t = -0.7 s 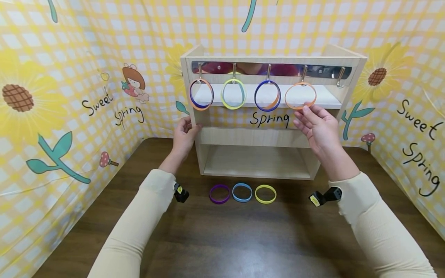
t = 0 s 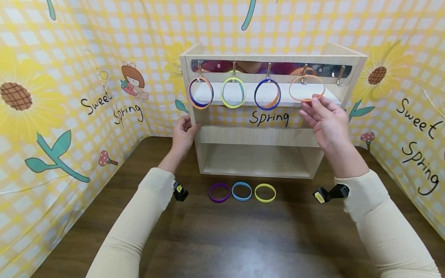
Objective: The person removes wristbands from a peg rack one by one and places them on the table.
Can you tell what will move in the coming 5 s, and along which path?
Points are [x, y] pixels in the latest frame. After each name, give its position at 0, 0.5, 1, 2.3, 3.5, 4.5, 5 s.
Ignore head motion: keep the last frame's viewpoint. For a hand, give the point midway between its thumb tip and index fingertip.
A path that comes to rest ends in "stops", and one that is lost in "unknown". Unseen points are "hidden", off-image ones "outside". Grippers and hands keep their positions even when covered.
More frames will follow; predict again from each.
orange wristband: [307, 89] [314, 92] [309, 112] [296, 159] [291, 186] [289, 191] [290, 192]
right hand: [303, 97] [311, 101] [309, 119] [296, 160] [290, 185] [289, 191] [289, 192]

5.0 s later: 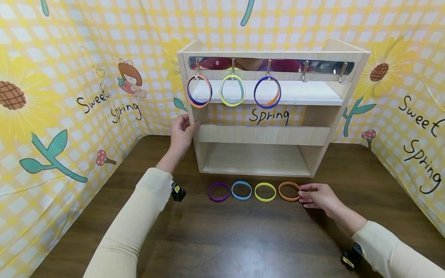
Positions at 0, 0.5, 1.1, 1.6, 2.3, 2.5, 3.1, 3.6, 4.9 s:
dark blue wristband: [267, 92] [267, 92] [267, 92] [267, 92] [267, 92] [267, 92] [266, 93] [267, 93] [274, 103]
right hand: [289, 191] [290, 185] [286, 162] [280, 144] [272, 112] [271, 107] [268, 100] [268, 100] [278, 108]

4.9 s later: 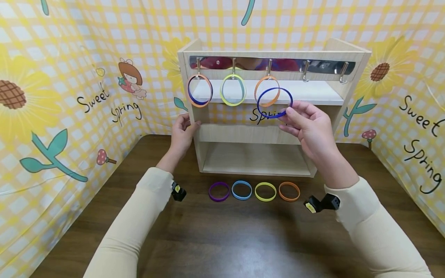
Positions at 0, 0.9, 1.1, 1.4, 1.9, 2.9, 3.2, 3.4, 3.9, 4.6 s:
dark blue wristband: [275, 103] [296, 140] [300, 147] [306, 156] [312, 172] [316, 188] [315, 190] stops
right hand: [278, 108] [298, 144] [301, 151] [307, 159] [314, 173] [314, 190] stops

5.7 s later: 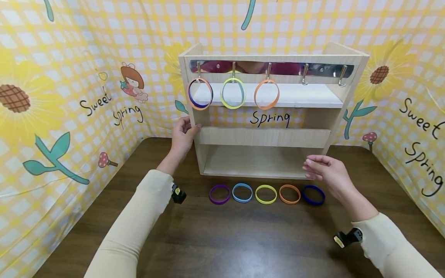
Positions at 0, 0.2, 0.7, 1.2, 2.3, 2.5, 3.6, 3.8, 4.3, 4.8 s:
orange wristband: [267, 95] [267, 95] [267, 95] [267, 95] [266, 94] [266, 94] [271, 89] [271, 94] [256, 120] [240, 151]
right hand: [297, 159] [293, 152] [280, 133] [269, 115] [265, 102] [264, 103] [272, 97] [272, 101] [260, 124] [243, 151]

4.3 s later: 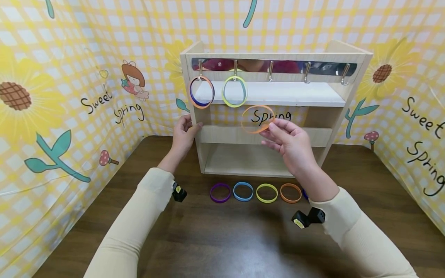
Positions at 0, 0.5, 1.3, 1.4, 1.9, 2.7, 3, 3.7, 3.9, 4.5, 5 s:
orange wristband: [258, 119] [241, 150] [227, 180] [226, 184] [223, 196] [217, 213] stops
right hand: [261, 123] [245, 150] [230, 178] [229, 181] [226, 193] [219, 207] [218, 209] [217, 209] [217, 209] [217, 209] [221, 188]

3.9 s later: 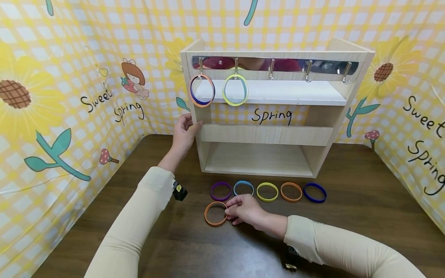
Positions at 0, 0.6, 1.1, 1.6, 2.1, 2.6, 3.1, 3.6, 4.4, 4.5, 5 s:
yellow wristband: [236, 90] [236, 90] [236, 90] [236, 90] [236, 90] [236, 90] [235, 90] [236, 90] [236, 86] [234, 88] [231, 120]
right hand: [217, 208] [218, 208] [222, 187] [228, 156] [234, 119] [235, 105] [235, 101] [237, 100] [239, 92] [238, 94] [236, 121]

